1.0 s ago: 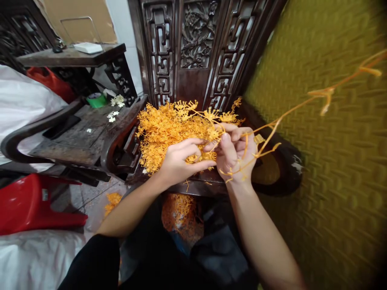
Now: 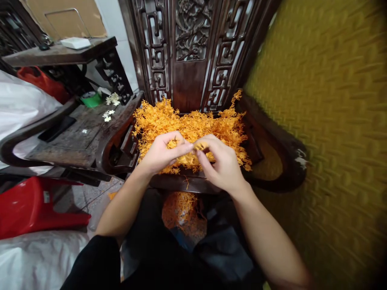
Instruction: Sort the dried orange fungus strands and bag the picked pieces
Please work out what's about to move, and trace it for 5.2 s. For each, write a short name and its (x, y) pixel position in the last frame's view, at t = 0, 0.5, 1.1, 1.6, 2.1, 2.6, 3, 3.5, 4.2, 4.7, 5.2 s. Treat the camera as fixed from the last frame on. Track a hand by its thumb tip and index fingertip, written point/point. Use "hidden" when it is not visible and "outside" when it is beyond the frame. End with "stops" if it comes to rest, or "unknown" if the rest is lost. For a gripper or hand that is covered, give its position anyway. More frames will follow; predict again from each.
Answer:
long branching orange strand: (201, 151) (211, 174) (216, 176) (206, 173) (205, 180) (201, 175) (202, 176) (209, 181) (210, 175) (211, 177) (213, 169)
handful of small orange sprigs: (172, 144) (173, 147) (165, 144) (171, 148) (177, 153) (175, 145) (177, 146) hidden hidden (175, 147) (130, 120)
left hand: (193, 145)/(177, 150) (193, 150)/(179, 153) (186, 140)/(173, 148) (199, 174)/(202, 159) (192, 152)/(188, 151) (190, 147)/(187, 145) (193, 149)/(187, 144) (167, 120)/(157, 125) (203, 163)/(197, 133) (192, 148)/(187, 147) (146, 113)/(145, 123)
right hand: (198, 153)/(192, 149) (199, 144)/(202, 143) (191, 148)/(193, 155) (196, 145)/(195, 150) (190, 154)/(189, 163) (188, 154)/(193, 164) (191, 152)/(191, 161) (194, 152)/(203, 166) (208, 142)/(203, 147) (197, 150)/(195, 156) (208, 149)/(214, 160)

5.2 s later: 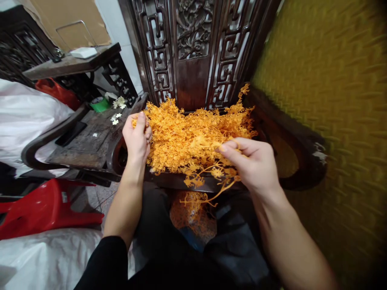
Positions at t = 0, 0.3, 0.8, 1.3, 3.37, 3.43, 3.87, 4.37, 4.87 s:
long branching orange strand: (221, 168) (220, 167) (212, 164) (227, 161) hidden hidden (215, 177) (213, 174) (208, 167)
handful of small orange sprigs: (136, 122) (164, 135) (190, 155) (188, 149) hidden hidden hidden hidden hidden
handful of small orange sprigs: hidden hidden hidden hidden hidden hidden hidden (198, 152) (188, 146)
left hand: (151, 114)/(150, 124) (179, 132)/(174, 128) (210, 149)/(202, 160) (199, 148)/(202, 149) (116, 197)/(115, 201) (127, 191)/(126, 193) (218, 171)/(214, 136) (210, 165)/(207, 149) (198, 143)/(182, 147)
right hand: (215, 147)/(221, 158) (215, 141)/(213, 146) (211, 141)/(209, 145) (229, 130)/(228, 136) unknown

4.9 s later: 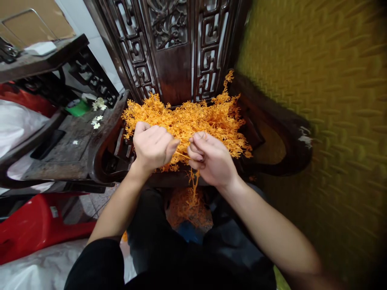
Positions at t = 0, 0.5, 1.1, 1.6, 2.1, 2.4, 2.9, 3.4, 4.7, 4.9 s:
long branching orange strand: (193, 168) (214, 153) (208, 150) (204, 152) (188, 161) (186, 161) (191, 158) (196, 162) (191, 172) (197, 166)
handful of small orange sprigs: (171, 147) (111, 122) (161, 135) (160, 135) (167, 144) (164, 143) (175, 152) hidden hidden (156, 142)
left hand: (181, 143)/(166, 148) (106, 109)/(125, 128) (156, 118)/(164, 127) (156, 117)/(163, 132) (186, 138)/(184, 144) (182, 136)/(182, 142) (191, 147)/(192, 152) unknown
right hand: (194, 133)/(196, 142) (221, 123)/(228, 132) (225, 126)/(236, 136) (219, 131)/(229, 139) (191, 161)/(195, 166) (184, 170)/(180, 167) (183, 143)/(186, 149) (183, 146)/(193, 159) (184, 156)/(205, 171) (189, 148)/(208, 161)

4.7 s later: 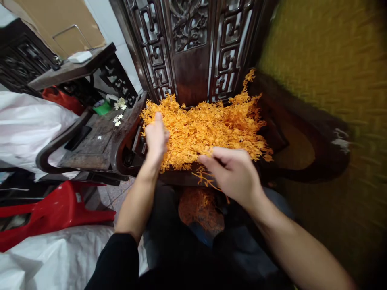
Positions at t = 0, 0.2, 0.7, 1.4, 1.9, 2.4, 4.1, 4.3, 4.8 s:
long branching orange strand: (207, 169) (214, 163) (220, 157) (217, 154) (213, 157) (235, 154) outside (209, 246) hidden
handful of small orange sprigs: hidden (173, 139) (185, 136) (195, 150) (186, 142) (168, 136) (175, 135) (165, 138) (145, 149)
left hand: (164, 114)/(164, 134) (168, 117)/(168, 135) (196, 128)/(200, 128) (206, 140)/(207, 144) (201, 134)/(196, 146) (166, 117)/(171, 125) (185, 130)/(184, 136) (173, 132)/(174, 138) (152, 144)/(155, 148)
right hand: (201, 154)/(222, 169) (206, 145)/(225, 160) (221, 131)/(220, 143) (216, 129)/(212, 139) (207, 137)/(209, 151) (230, 126)/(234, 142) unknown

